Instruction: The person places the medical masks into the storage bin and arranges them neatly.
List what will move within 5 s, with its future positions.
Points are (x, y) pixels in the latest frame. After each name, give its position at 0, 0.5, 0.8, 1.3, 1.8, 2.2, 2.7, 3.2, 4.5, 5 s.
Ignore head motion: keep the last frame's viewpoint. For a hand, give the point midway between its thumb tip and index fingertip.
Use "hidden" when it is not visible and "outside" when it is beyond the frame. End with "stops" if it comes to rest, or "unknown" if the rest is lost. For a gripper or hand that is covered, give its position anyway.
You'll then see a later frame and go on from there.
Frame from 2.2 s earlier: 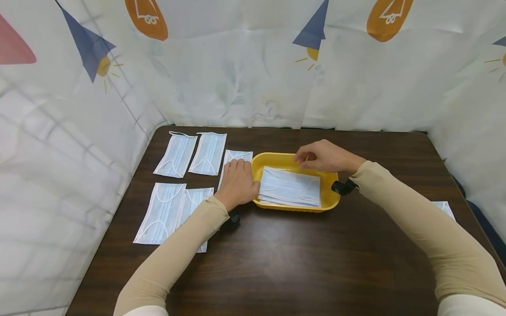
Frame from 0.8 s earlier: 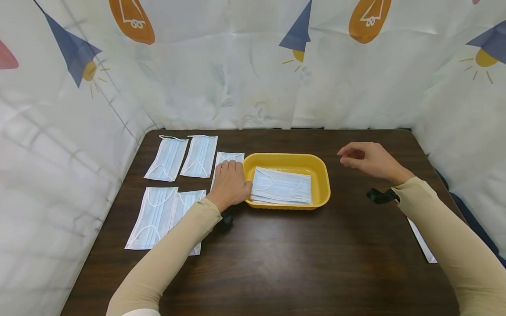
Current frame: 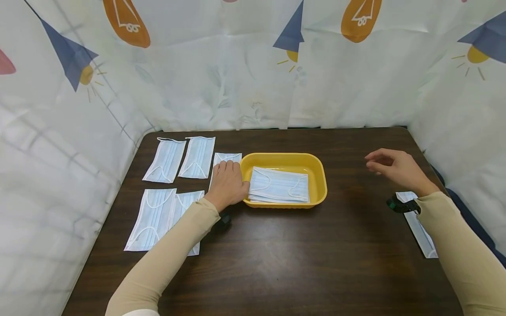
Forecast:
light blue medical mask: (421, 226) (421, 226) (421, 226) (421, 226) (421, 226) (429, 222) (427, 222) (417, 220) (400, 208) (390, 196)
right hand: (362, 162) (385, 168) (400, 171) (418, 181) (425, 195) (425, 200) (427, 203) (420, 208) (404, 196) (397, 185)

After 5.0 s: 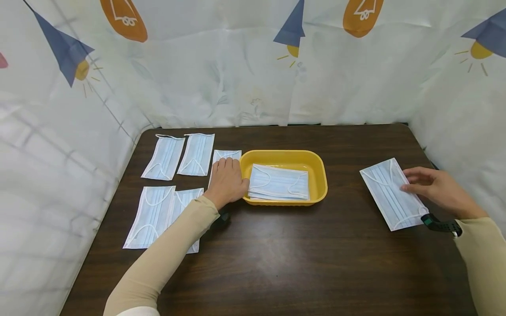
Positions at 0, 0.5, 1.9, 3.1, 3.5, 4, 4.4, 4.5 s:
light blue medical mask: (393, 195) (381, 186) (336, 149) (296, 156) (291, 163) (283, 175) (280, 180) (279, 181)
right hand: (398, 183) (384, 173) (340, 136) (293, 143) (285, 149) (275, 161) (269, 167) (268, 167)

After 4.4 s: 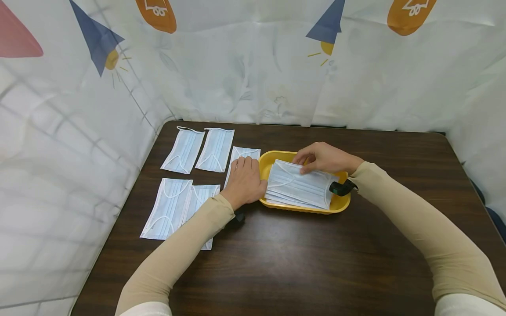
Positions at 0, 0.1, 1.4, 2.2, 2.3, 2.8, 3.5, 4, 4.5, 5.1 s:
right hand: (290, 170) (289, 170) (292, 170) (325, 152) (329, 151) (335, 159) (329, 166) (338, 174) (341, 177) (343, 178)

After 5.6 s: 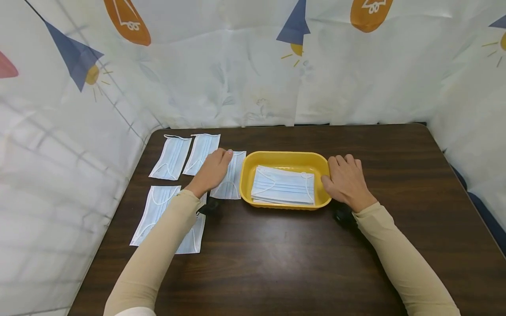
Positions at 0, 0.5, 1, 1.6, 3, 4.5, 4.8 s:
light blue medical mask: (229, 175) (229, 175) (229, 175) (230, 175) (229, 177) (226, 165) (229, 159)
left hand: (222, 155) (207, 154) (206, 159) (209, 167) (212, 172) (201, 157) (202, 150)

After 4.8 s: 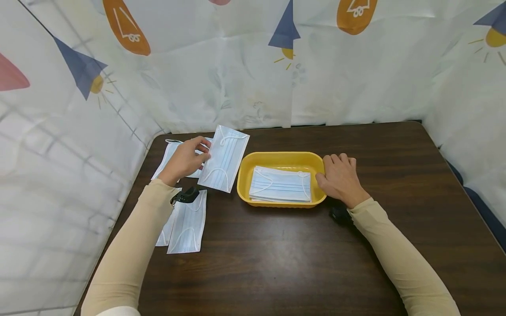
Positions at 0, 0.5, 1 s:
light blue medical mask: (224, 159) (232, 152) (253, 149)
left hand: (200, 151) (209, 142) (232, 137)

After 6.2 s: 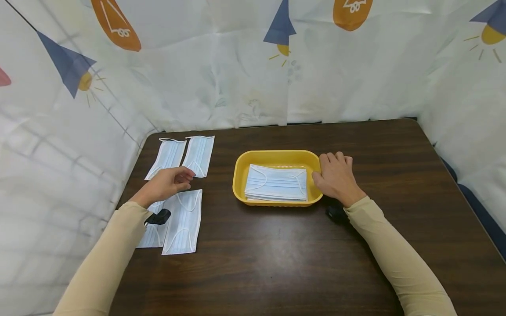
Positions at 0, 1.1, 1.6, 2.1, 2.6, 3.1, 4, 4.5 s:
light blue medical mask: (183, 222) (186, 222) (188, 221) (197, 214) (198, 208) (193, 202) (196, 179) (211, 170)
left hand: (180, 182) (186, 193) (182, 193) (175, 189) (168, 191) (158, 186) (158, 169) (173, 164)

